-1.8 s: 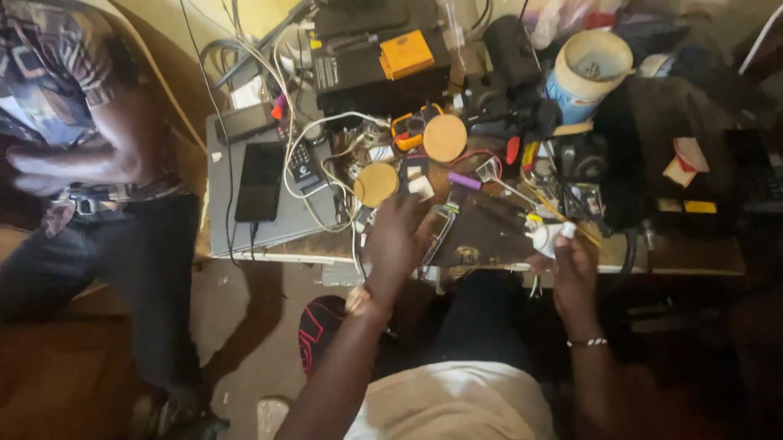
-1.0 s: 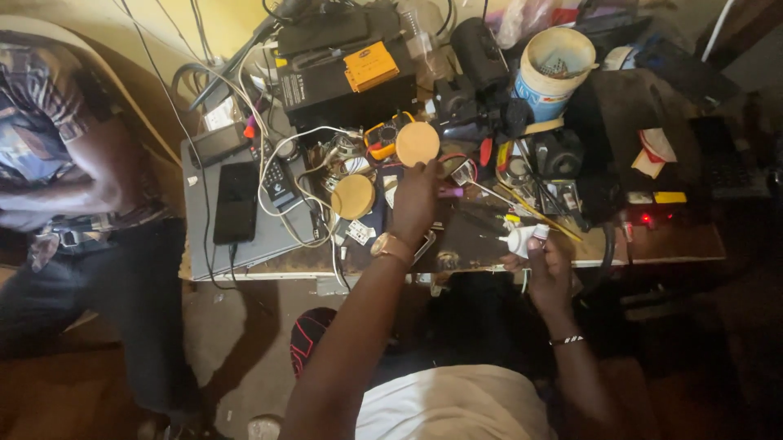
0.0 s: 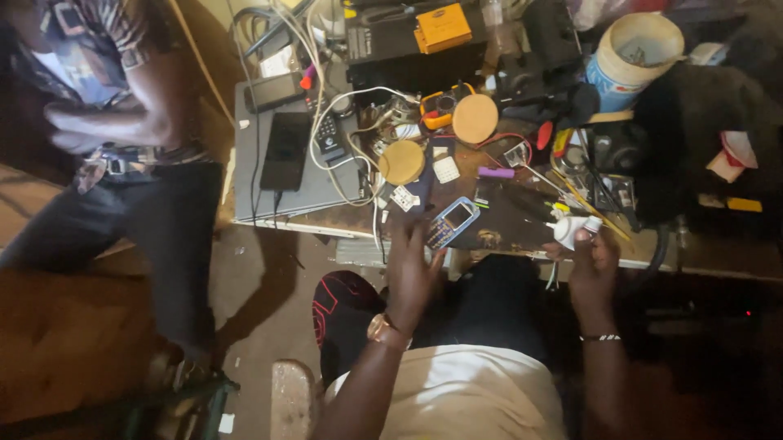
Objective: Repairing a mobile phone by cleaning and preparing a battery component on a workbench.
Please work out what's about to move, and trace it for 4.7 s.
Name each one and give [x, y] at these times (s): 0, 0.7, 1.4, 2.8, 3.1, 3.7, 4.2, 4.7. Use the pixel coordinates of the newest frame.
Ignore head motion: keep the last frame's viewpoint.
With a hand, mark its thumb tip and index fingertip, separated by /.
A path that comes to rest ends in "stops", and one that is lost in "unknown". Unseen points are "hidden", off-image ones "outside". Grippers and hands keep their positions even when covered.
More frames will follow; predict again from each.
white glue tube: [574, 230] [568, 230] [534, 229] [457, 224] stops
blue phone casing with keypad: [451, 222] [450, 218] [451, 210] [444, 206] stops
right hand: [581, 230]/[566, 227] [575, 226]/[562, 229] [527, 231]/[523, 232] [455, 221]/[459, 239] stops

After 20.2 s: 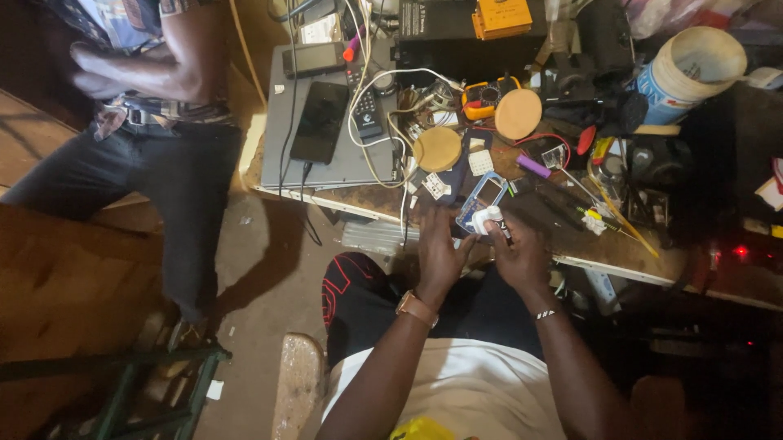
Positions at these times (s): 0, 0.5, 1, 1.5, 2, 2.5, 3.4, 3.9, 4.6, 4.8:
white glue tube: [488, 220] [487, 221] [491, 229] [522, 268] [573, 245] [551, 229] [526, 236] [521, 236] stops
blue phone casing with keypad: [482, 203] [482, 203] [481, 205] [486, 210] [487, 209] [493, 220] stops
left hand: [479, 237]/[460, 215] [479, 238]/[459, 215] [472, 248]/[453, 203] [423, 246]/[434, 263] [495, 237]/[467, 203] [486, 248]/[469, 219] stops
right hand: [490, 215]/[487, 226] [483, 217]/[485, 237] [493, 222]/[491, 237] [525, 272]/[525, 293] [574, 249]/[566, 254] [551, 231]/[543, 231] [522, 232]/[518, 251] [521, 233]/[513, 236] [516, 237]/[511, 221] [516, 238]/[511, 219]

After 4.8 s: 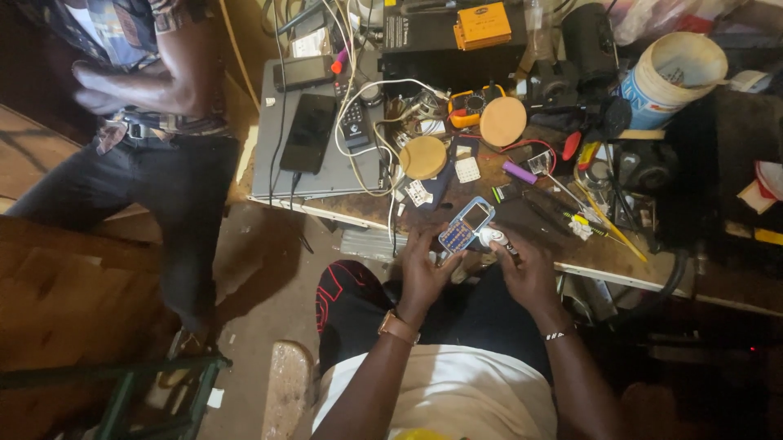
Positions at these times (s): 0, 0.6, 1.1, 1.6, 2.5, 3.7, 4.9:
white glue tube: [494, 238] [492, 239] [490, 242] [489, 240] [486, 239] [483, 235] [478, 233]
right hand: [494, 241]/[490, 222] [493, 243]/[491, 222] [491, 243]/[488, 224] [491, 245]/[487, 222] [488, 242]/[484, 221] [484, 240]/[478, 217] [479, 240]/[474, 216]

